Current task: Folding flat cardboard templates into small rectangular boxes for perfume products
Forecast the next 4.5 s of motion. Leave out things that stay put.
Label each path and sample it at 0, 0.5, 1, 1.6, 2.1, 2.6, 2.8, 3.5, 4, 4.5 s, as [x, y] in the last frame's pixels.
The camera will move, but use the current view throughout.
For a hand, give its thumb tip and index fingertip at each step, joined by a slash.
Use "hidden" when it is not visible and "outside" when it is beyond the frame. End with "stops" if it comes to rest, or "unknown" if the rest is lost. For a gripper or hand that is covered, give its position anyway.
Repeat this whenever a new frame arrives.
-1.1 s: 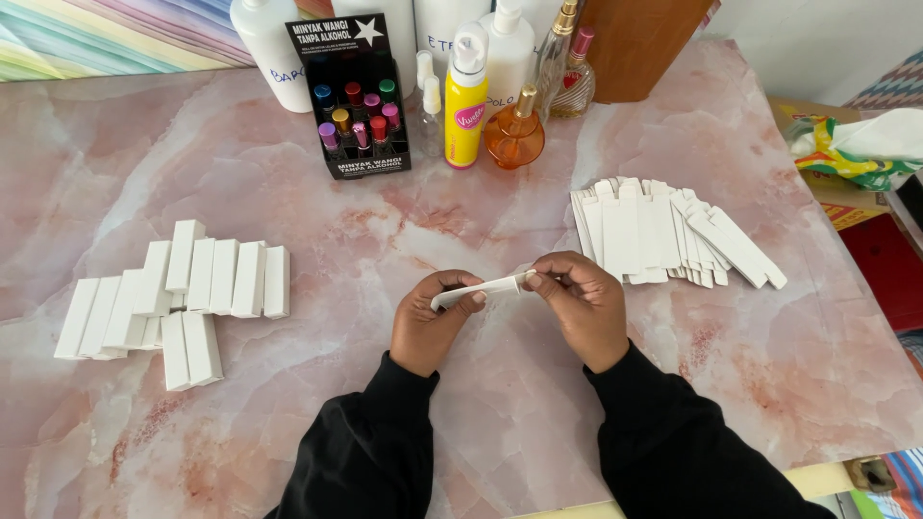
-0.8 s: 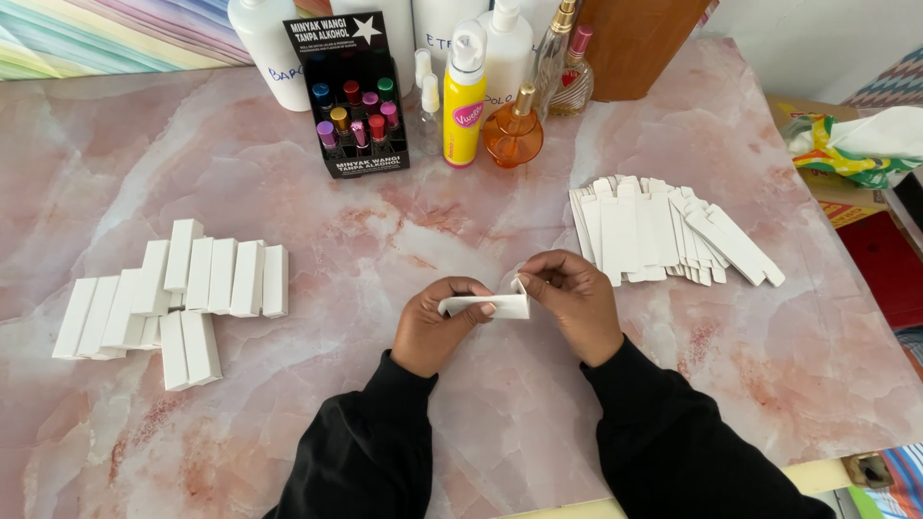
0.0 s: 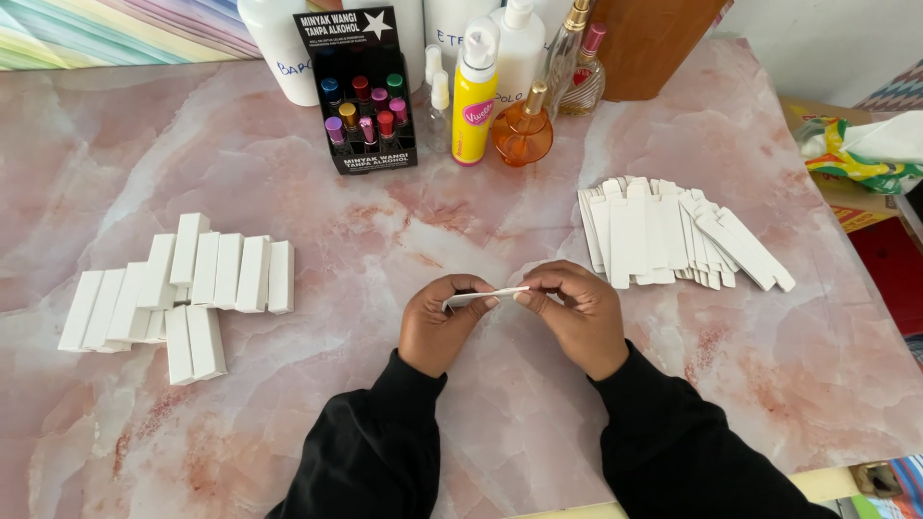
white cardboard box template: [486, 296] [471, 270] [495, 303] [485, 286] [497, 299] [511, 306] [496, 299] [479, 275] [506, 299] [525, 300]
left hand: [498, 299]/[490, 290] [480, 284]/[439, 240] [504, 324]/[492, 285] [477, 290]/[431, 248] [494, 289]/[472, 253] [499, 299]/[473, 252] [482, 285]/[459, 253] [507, 295]/[482, 260] [526, 336]/[505, 283] [517, 322]/[507, 285]
right hand: [515, 294]/[519, 290] [492, 325]/[499, 297] [498, 318]/[504, 305] [504, 293]/[506, 284] [501, 287]/[501, 267] [516, 280]/[505, 288] [507, 282]/[502, 287] [495, 309]/[492, 297] [498, 328]/[497, 272] [492, 323]/[493, 282]

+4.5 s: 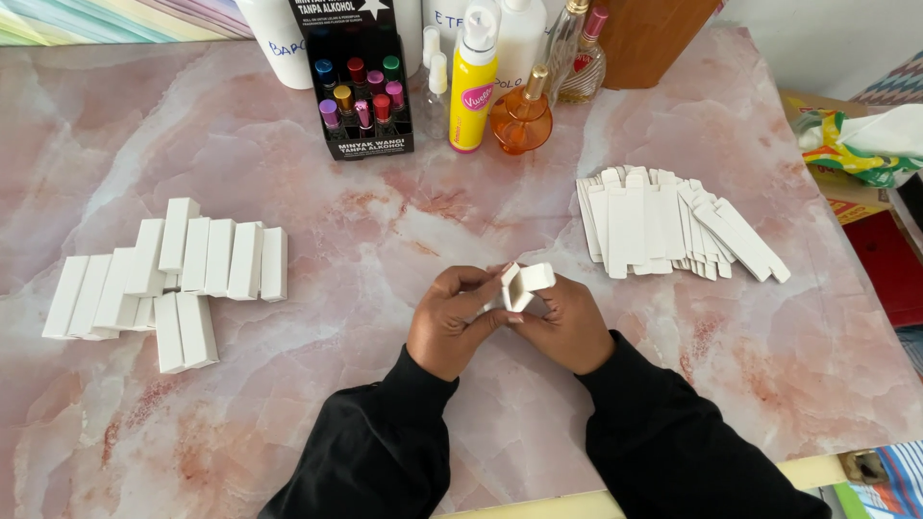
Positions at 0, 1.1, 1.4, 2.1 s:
white cardboard box template: [524, 290] [505, 283] [511, 302] [507, 315]
left hand: [514, 312]/[505, 274] [499, 296]/[483, 259] [503, 301]/[494, 263] [509, 300]/[503, 272]
right hand: [490, 313]/[491, 271] [504, 304]/[525, 249] [509, 311]/[515, 264] [508, 317]/[514, 272]

